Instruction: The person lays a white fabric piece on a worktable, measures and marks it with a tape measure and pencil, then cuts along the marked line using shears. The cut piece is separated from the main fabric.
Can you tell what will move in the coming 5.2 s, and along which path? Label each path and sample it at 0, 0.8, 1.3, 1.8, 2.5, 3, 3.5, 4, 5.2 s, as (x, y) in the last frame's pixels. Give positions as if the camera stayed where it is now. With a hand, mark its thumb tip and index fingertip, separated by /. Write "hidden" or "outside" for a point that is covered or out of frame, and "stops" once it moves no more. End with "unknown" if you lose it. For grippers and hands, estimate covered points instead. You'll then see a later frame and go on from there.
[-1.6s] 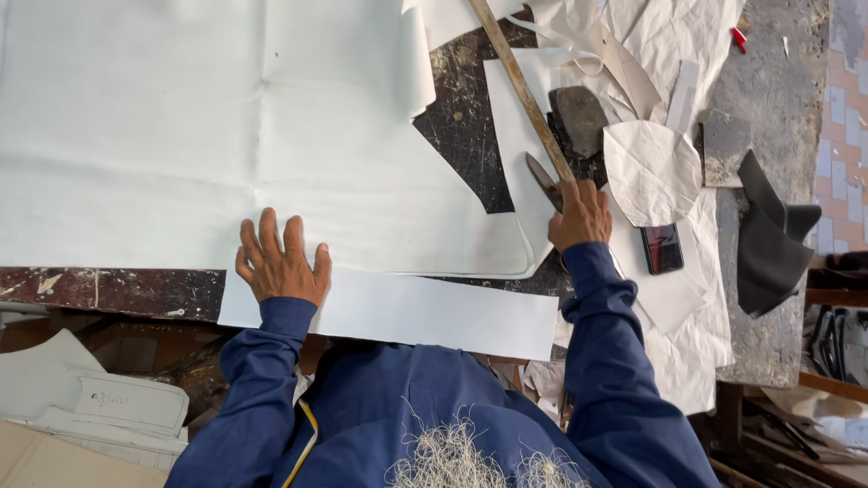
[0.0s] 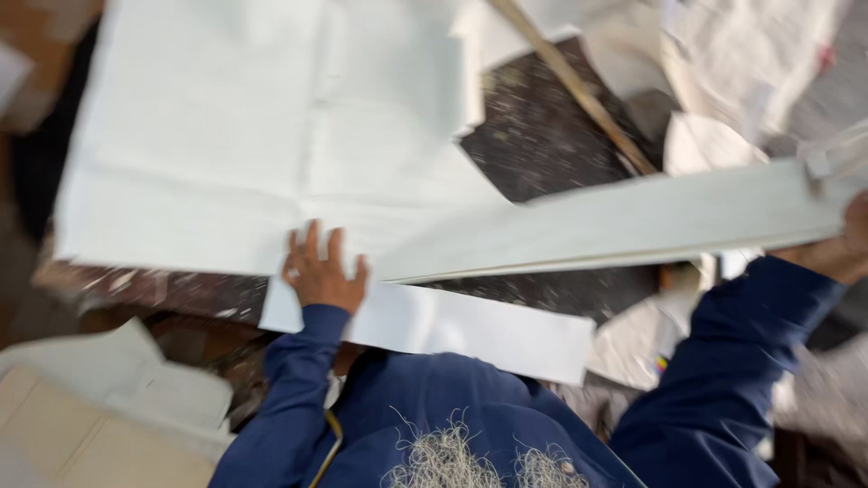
large white fabric sheet: (298, 142) (308, 155) (326, 146) (296, 149) (299, 138) (296, 136) (322, 93) (374, 176) (314, 176)
left hand: (360, 259)/(338, 228) (358, 249)/(339, 218) (131, 232)/(98, 228) (118, 211)/(87, 218) (109, 214)/(77, 213) (109, 200)/(95, 200) (50, 64)/(63, 21) (211, 215)/(218, 219) (227, 52)/(219, 42)
right hand: outside (738, 317)/(754, 304) (574, 313)/(567, 288) (566, 303)/(563, 290) (566, 305)/(562, 288) (559, 305)/(560, 284) (229, 258)/(191, 225) (568, 333)/(568, 315) (280, 349)/(279, 343)

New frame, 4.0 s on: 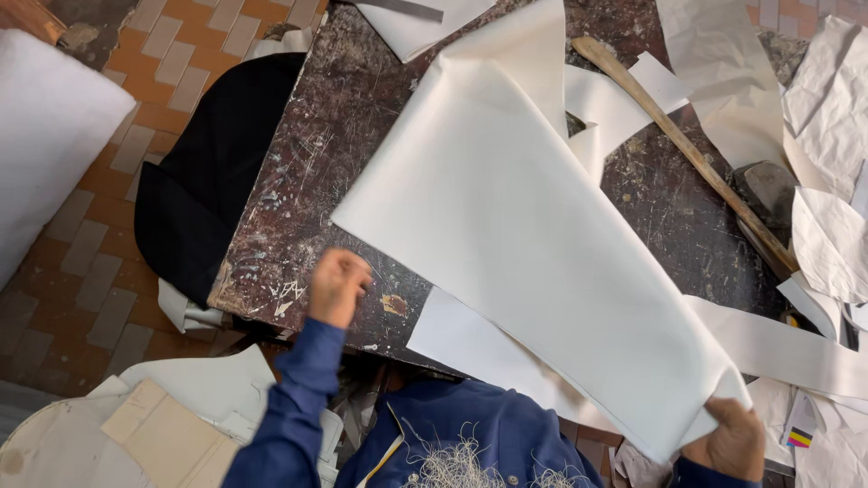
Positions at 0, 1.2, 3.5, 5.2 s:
large white fabric sheet: (529, 230) (459, 226) (502, 148) (491, 235)
rounded cream pattern piece: (831, 241) (831, 241) (831, 241) outside
left hand: (363, 255)/(364, 259) (424, 118)/(415, 109) (238, 40)/(218, 48) (506, 354)/(493, 335)
right hand: (702, 395)/(698, 376) (422, 389)/(411, 383) (817, 276)/(850, 261) outside

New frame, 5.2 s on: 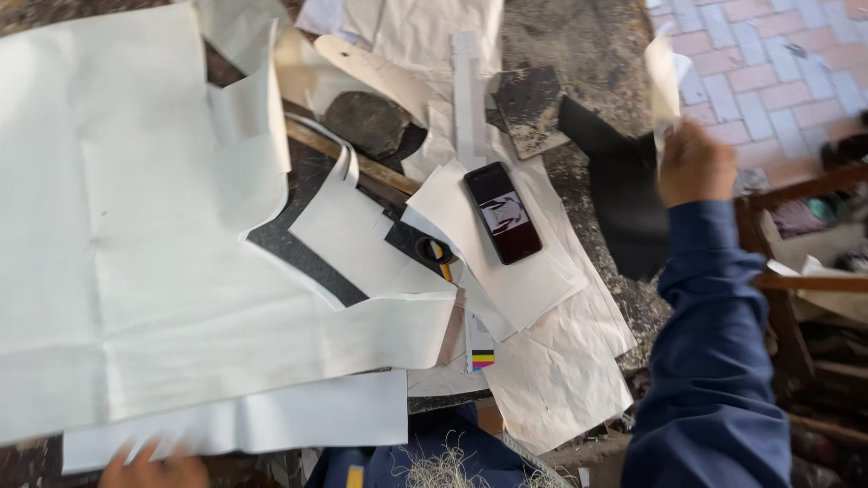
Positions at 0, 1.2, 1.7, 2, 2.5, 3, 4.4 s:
white rectangular strip: (244, 423) (244, 423) (244, 423) (244, 423) (244, 423) (261, 413) (118, 370)
rounded cream pattern piece: (662, 88) (562, 32) hidden hidden hidden hidden hidden
left hand: (177, 419)/(151, 409) (341, 317)/(313, 299) (337, 315)/(306, 299) (339, 310)/(308, 296) (244, 350)/(219, 336) (118, 411)/(96, 429) outside
right hand: (667, 126)/(672, 125) (516, 124)/(579, 51) unknown

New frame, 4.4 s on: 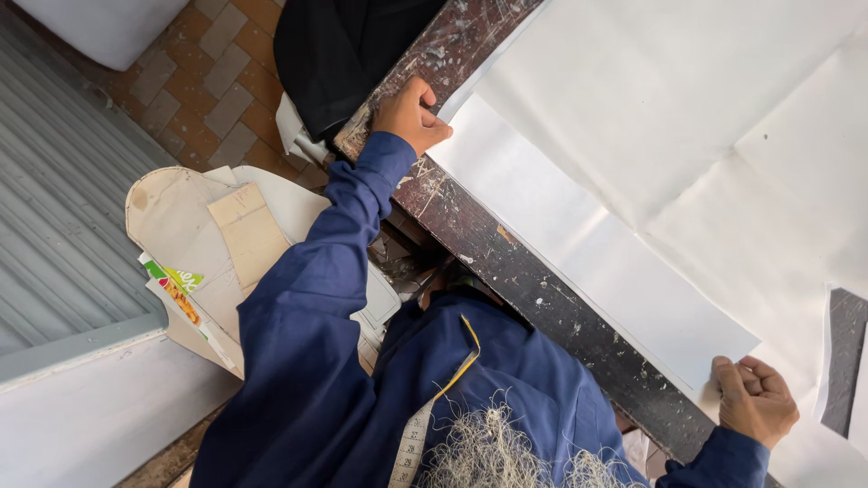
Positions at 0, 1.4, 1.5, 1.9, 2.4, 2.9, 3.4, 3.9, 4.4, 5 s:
large white fabric sheet: (692, 149) (692, 149) (692, 149) (692, 149) (692, 149) (692, 149) (675, 200) (657, 181) (695, 168) (695, 168)
white rectangular strip: (590, 244) (566, 226) (568, 227) (573, 232) (584, 241) (575, 240) (565, 222) (569, 236) (578, 238) (578, 238)
yellow tape measure: (441, 390) (441, 390) (441, 390) (441, 390) (441, 390) (441, 390) (441, 390) (441, 390) (369, 345) (516, 362)
left hand: (455, 124)/(434, 94) (425, 123)/(410, 96) (421, 122)/(409, 96) (429, 120)/(418, 91) (434, 122)/(428, 101) (435, 120)/(426, 106) (414, 87)/(414, 80) (423, 115)/(418, 104) (433, 308)/(416, 322) (585, 269)/(570, 263)
right hand: (722, 361)/(739, 362) (709, 354)/(730, 359) (708, 354)/(729, 359) (712, 354)/(732, 357) (716, 360)/(734, 362) (698, 364)/(718, 361) (691, 357)/(717, 362) (691, 358)/(715, 363) (705, 390)/(710, 387) (587, 341)/(556, 330)

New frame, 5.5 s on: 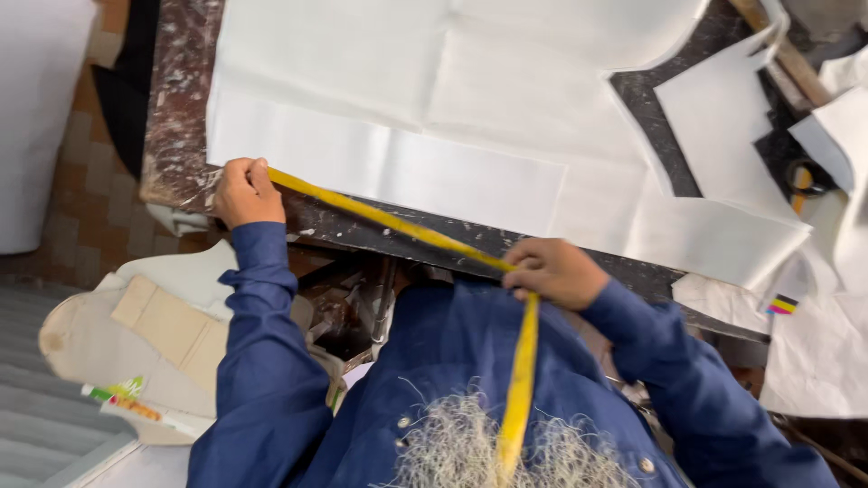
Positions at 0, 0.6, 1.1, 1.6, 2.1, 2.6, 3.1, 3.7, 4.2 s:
yellow tape measure: (434, 239) (362, 179) (368, 173) (366, 171) (351, 155) (395, 156) (439, 152) (497, 173) (531, 185)
orange pencil: (800, 190) (800, 190) (800, 190) (800, 190) (800, 190) (800, 190) (800, 190) (800, 190) (782, 192)
left hand: (263, 154)/(261, 159) (228, 127)/(221, 128) (251, 141)/(230, 142) (256, 145)/(242, 149) (238, 151)/(227, 151) (219, 150)/(213, 151) (231, 144)/(232, 128) (540, 248)/(550, 210) (567, 262)/(573, 214)
right hand: (513, 278)/(508, 272) (573, 210)/(575, 216) (594, 213)/(603, 226) (592, 217)/(601, 228) (562, 217)/(571, 228) (560, 219)/(573, 228) (552, 220)/(571, 233) (579, 241)/(587, 236) (776, 211)/(795, 216)

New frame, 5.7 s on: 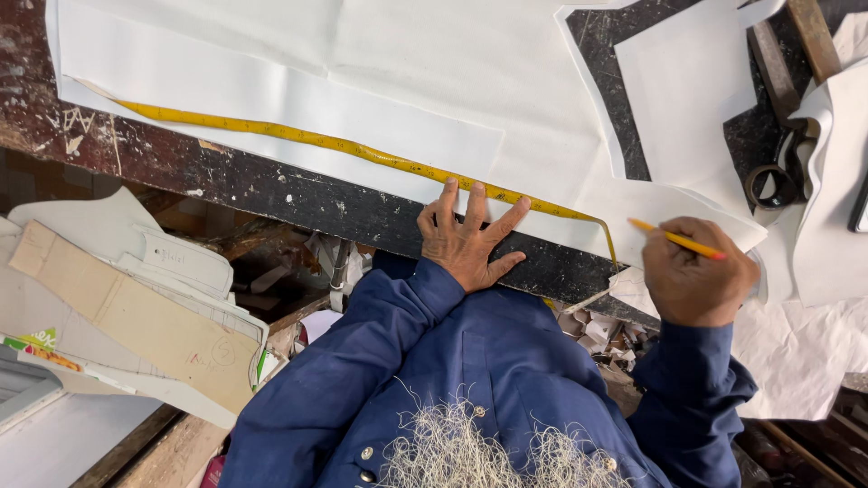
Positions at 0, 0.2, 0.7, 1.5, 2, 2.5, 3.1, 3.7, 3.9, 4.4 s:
yellow tape measure: (339, 145) (341, 146) (340, 147) (341, 147) (344, 148) (354, 150) stops
orange pencil: (677, 240) (645, 231) (557, 211) stops
right hand: (669, 227)/(672, 234) (639, 223)/(636, 217) (541, 205)/(541, 199) (541, 200)/(544, 198) (545, 202)/(546, 198) (545, 201)/(545, 200) (536, 198)/(542, 200) stops

